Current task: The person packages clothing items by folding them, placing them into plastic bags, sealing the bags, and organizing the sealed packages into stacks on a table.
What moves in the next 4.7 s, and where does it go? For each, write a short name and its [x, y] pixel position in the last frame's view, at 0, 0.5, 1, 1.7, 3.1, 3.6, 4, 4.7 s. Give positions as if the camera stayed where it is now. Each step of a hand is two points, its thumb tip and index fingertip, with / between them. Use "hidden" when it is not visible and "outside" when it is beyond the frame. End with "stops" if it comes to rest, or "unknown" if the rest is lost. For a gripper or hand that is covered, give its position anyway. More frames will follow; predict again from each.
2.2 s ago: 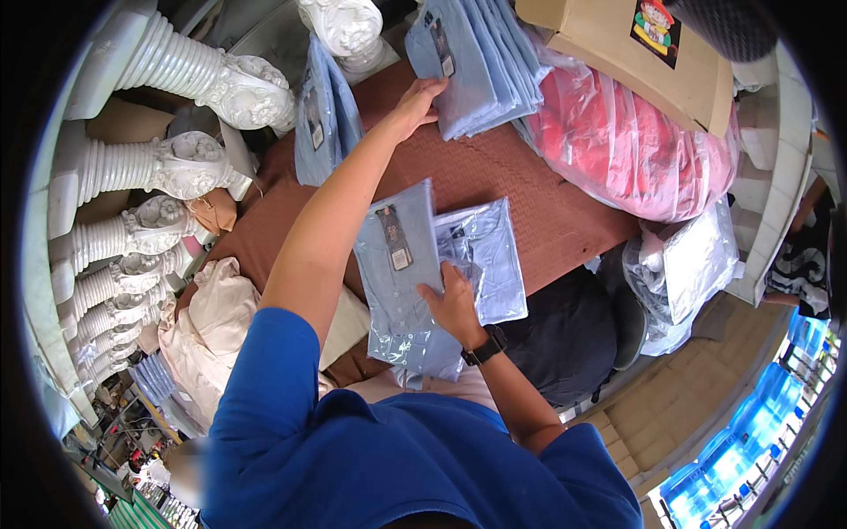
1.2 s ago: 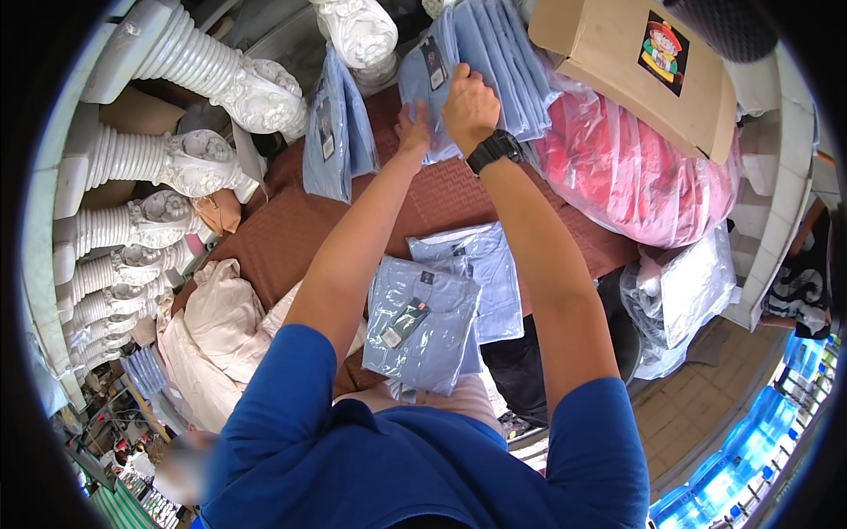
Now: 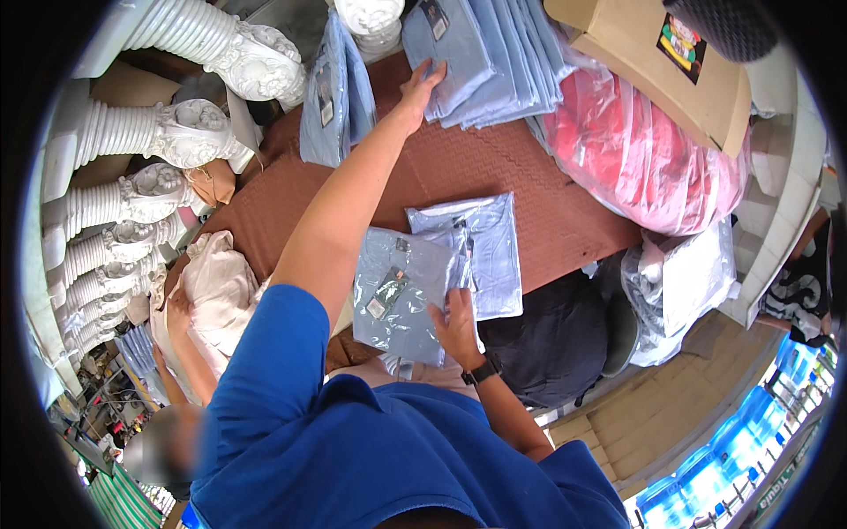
bagged light blue shirt: [401, 294] [487, 90] [423, 34] [433, 50] hidden hidden hidden hidden
bagged light blue shirt: hidden [414, 301] [414, 301] [414, 301] [464, 29] [397, 41] [440, 37] hidden
bagged light blue shirt: hidden [448, 245] [448, 245] [448, 245] [547, 92] [431, 39] outside [419, 38]
left hand: [443, 61]/[432, 60] [398, 63]/[434, 65] [409, 68]/[408, 79] [400, 97]/[404, 106] [393, 91]/[438, 98] [399, 89]/[423, 90] [402, 70]/[427, 76] [387, 91]/[410, 90]
right hand: [440, 304]/[450, 297] [533, 52]/[552, 38] [437, 21]/outside [490, 275]/[509, 259] [519, 21]/[540, 14] outside outside [417, 7]/outside

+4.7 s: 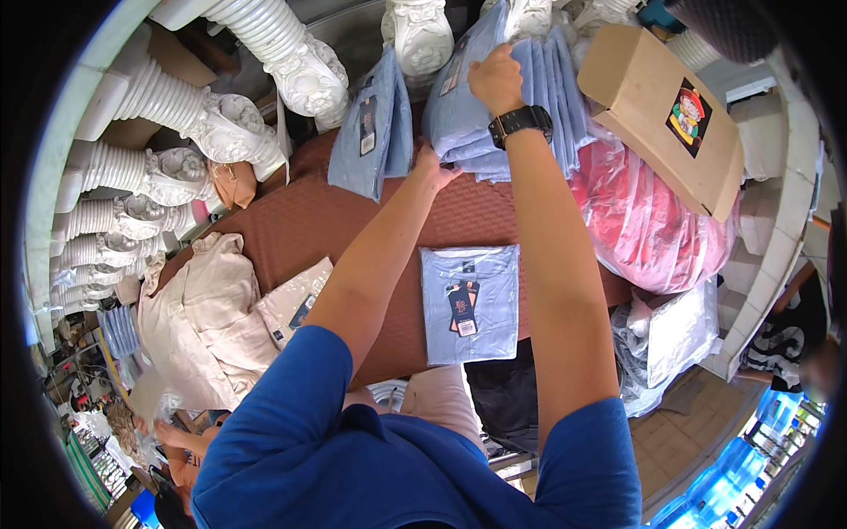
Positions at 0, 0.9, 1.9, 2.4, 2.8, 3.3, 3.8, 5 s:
bagged light blue shirt: [463, 90] [448, 104] hidden hidden hidden hidden hidden hidden
bagged light blue shirt with two tags: [470, 303] [470, 303] [541, 135] [459, 85] [454, 79] [451, 80] [452, 80] [464, 74]
bagged cream shirt: [294, 304] [294, 304] [294, 304] [294, 304] [294, 304] [294, 304] [294, 304] [318, 307]
left hand: [422, 133]/[441, 136] [449, 195]/[442, 188] [460, 160]/[449, 138] [433, 152]/[402, 123] [430, 146]/[421, 102] [443, 156]/[421, 116] [431, 236]/[417, 202] [328, 338]/[333, 333]
right hand: [473, 62]/[500, 54] [504, 287]/[535, 277] [596, 121]/[602, 109] [477, 15]/[490, 27] [461, 36]/[471, 48] [460, 49]/[490, 49] [475, 46]/[513, 35] [461, 313]/[474, 298]

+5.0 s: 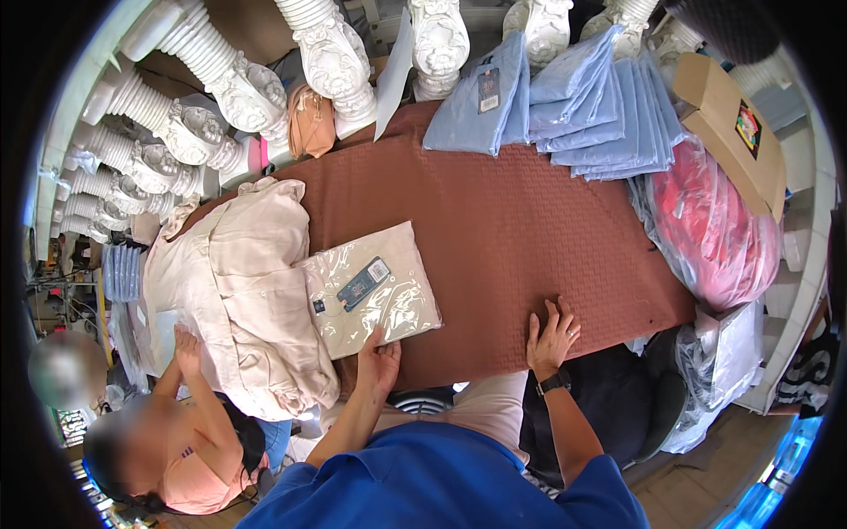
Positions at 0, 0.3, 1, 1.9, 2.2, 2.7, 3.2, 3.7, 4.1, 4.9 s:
bagged cream shirt: [371, 288] [371, 296] [429, 328] [521, 61] [471, 78] [465, 99] stops
cream short-sleeved shirt: [245, 291] [245, 291] [245, 291] [245, 291] [245, 291] [245, 291] [245, 291] [245, 291] [256, 288] [458, 193]
left hand: [375, 327]/[380, 324] [375, 318]/[376, 312] [399, 333]/[390, 308] [422, 302]/[396, 279] unknown
right hand: [536, 316]/[552, 301] [538, 311]/[553, 297] [479, 321]/[479, 295] [524, 79]/[560, 62] [469, 89]/[503, 67] [433, 273]/[459, 243] [462, 333]/[465, 321] [357, 370]/[353, 361] [293, 342]/[288, 329] [553, 193]/[531, 180]

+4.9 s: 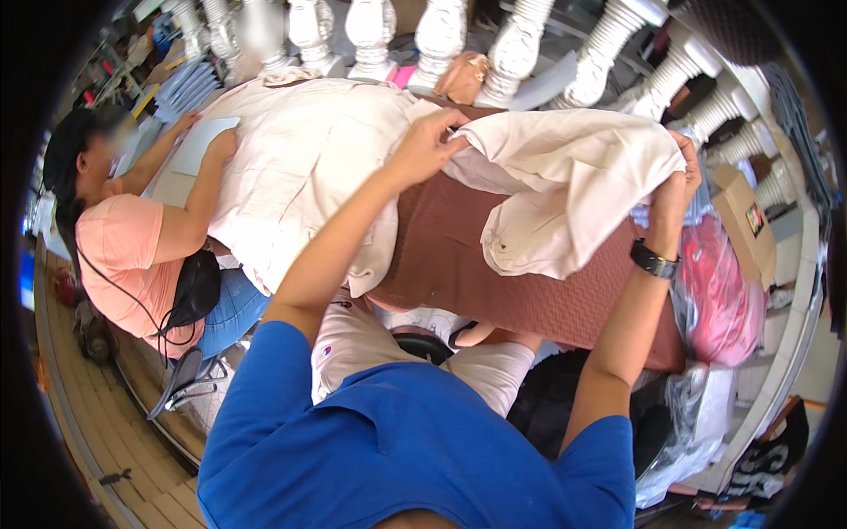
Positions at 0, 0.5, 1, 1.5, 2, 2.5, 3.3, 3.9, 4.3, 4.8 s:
cream short-sleeved shirt: [562, 172] [509, 223] [501, 216] [553, 188] [542, 186] [581, 204] [498, 250] [508, 218] stops
left hand: [460, 138]/[465, 128] [457, 205]/[463, 188] [433, 178]/[440, 165] [490, 158]/[489, 132] [481, 138]/[493, 107] [524, 15]/outside [389, 301]/[403, 288] [416, 192]/[430, 176] [435, 217]/[446, 204] [409, 160]/[420, 158]
right hand: [661, 148]/[656, 135] [604, 271]/[609, 264] [563, 245]/[566, 237] [685, 170]/[687, 164] [711, 165]/[709, 161] [780, 219]/[776, 219] [591, 311]/[598, 312] [613, 261]/[616, 262] [541, 285]/[552, 269] [594, 270]/[593, 264]

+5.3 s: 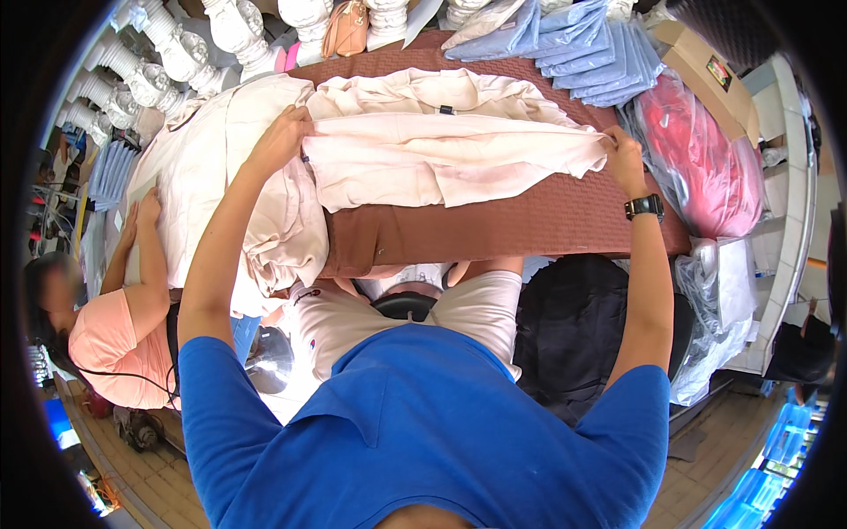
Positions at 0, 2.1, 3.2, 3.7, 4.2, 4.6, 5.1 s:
cream short-sleeved shirt: [443, 145] [109, 171] [475, 178] [475, 175] [474, 175] [479, 176] [469, 176]
right hand: [607, 137]/[609, 131] outside [605, 69]/[593, 64] [598, 97]/[584, 88] [587, 89]/[588, 89] [615, 152]/[613, 145] [627, 228]/[634, 234]

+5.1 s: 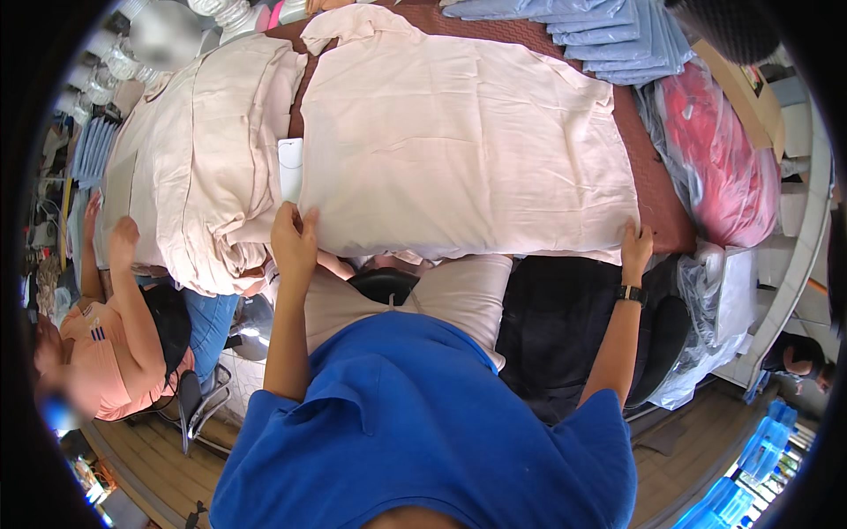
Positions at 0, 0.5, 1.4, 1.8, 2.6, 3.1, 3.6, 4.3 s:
cream short-sleeved shirt: [461, 145] [462, 157] [438, 152] [443, 152] [447, 141] [462, 148] [464, 161] [477, 144]
left hand: [313, 210]/[298, 221] [286, 204]/[274, 202] [334, 59]/[323, 55] [342, 42]/[334, 42] [287, 159]/[284, 146] [332, 259]/[328, 250] [329, 269]/[327, 256] [405, 149]/[399, 114]
right hand: [631, 218]/[637, 224] [628, 248]/[643, 250] [577, 79]/[584, 67] [570, 67]/[571, 65] [609, 145]/[624, 130] [616, 246]/[623, 246] [635, 244]/[637, 250] [573, 132]/[593, 118]

